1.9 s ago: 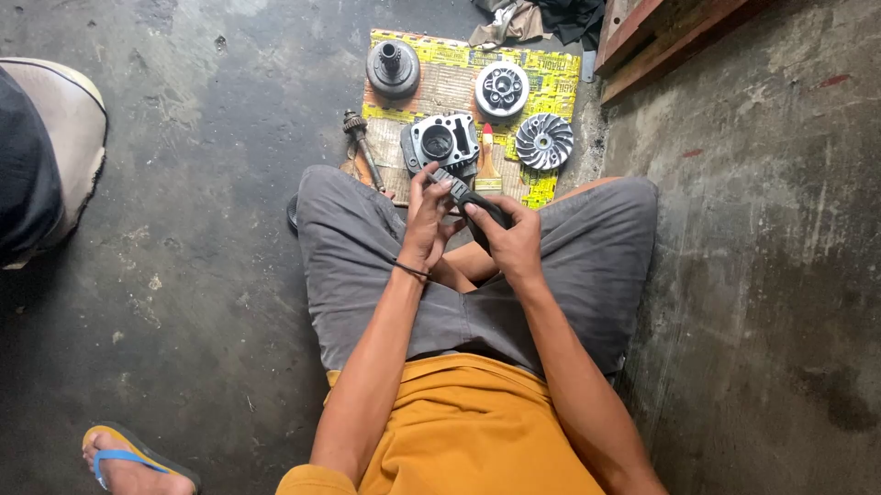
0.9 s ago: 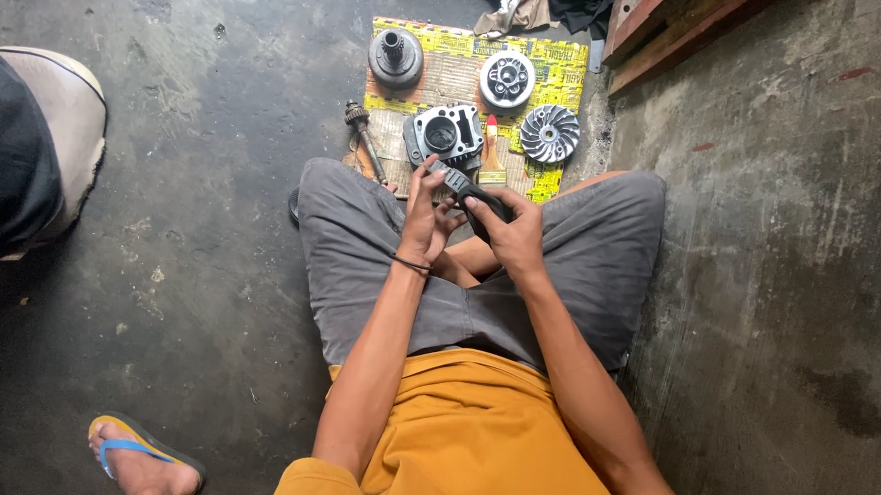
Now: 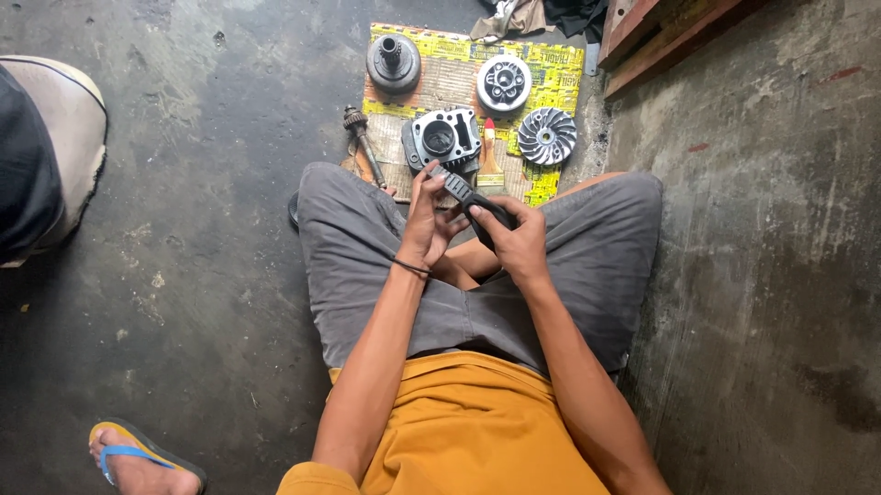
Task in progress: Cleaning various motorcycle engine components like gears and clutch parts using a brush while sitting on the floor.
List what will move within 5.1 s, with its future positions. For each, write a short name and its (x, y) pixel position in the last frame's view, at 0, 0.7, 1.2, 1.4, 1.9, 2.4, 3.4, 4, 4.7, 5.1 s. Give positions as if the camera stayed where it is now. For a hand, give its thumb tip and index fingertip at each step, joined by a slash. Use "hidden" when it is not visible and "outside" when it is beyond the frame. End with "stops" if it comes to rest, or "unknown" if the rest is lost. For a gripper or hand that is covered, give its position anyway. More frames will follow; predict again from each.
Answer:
left hand: (442, 174)/(438, 160) (444, 172)/(446, 161) (460, 182)/(447, 159) (458, 178)/(450, 158) (462, 179)/(460, 162) (467, 177)/(463, 170) (468, 174)/(461, 166) (470, 181)/(464, 165) (461, 172)/(456, 166) (457, 170)/(453, 165)
right hand: (475, 208)/(480, 204) (465, 215)/(470, 216) (467, 220)/(472, 222) (466, 216)/(471, 218) (463, 214)/(469, 215) (467, 210)/(477, 201) (470, 206)/(478, 203) (470, 205)/(477, 203) (463, 208)/(470, 205) (462, 209)/(470, 206)

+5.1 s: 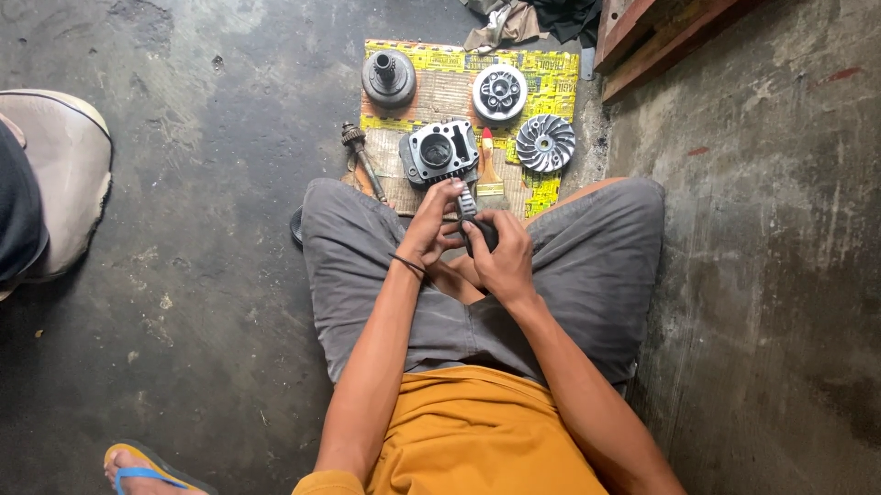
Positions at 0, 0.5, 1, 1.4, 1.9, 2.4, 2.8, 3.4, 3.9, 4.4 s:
black scouring pad: (483, 234) (487, 236) (490, 228) (490, 229) (494, 222) (490, 226) (492, 224) (487, 229) (498, 219) (498, 219)
right hand: (466, 224)/(474, 220) (469, 225)/(477, 222) (471, 215)/(481, 214) (471, 219)/(480, 216) (476, 212)/(485, 209) (471, 215)/(479, 214) (476, 212)/(482, 210) (469, 219)/(477, 216) (483, 207)/(489, 202) (480, 211)/(489, 203)

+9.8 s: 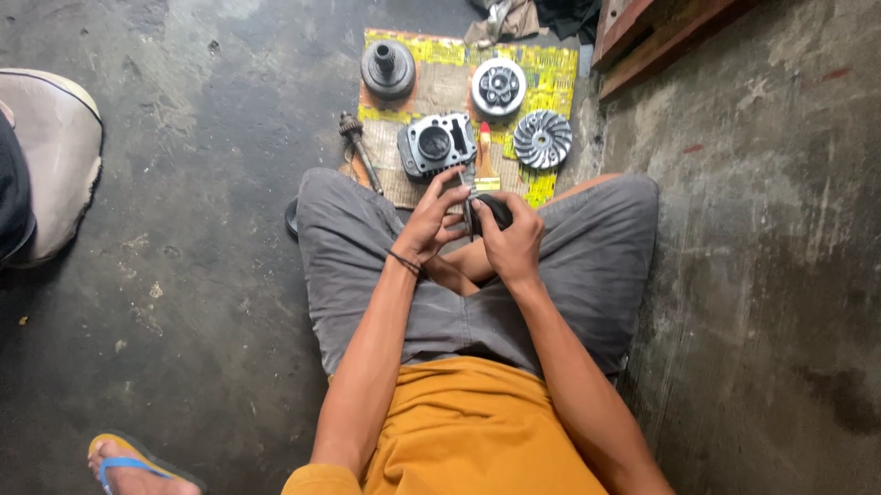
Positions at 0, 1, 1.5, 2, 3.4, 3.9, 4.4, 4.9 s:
right hand: (476, 202)/(485, 198) (475, 207)/(482, 204) (474, 205)/(483, 202) (474, 200)/(486, 197) (470, 211)/(471, 203) (475, 207)/(473, 199) (472, 209)/(470, 201) (470, 213)/(466, 206)

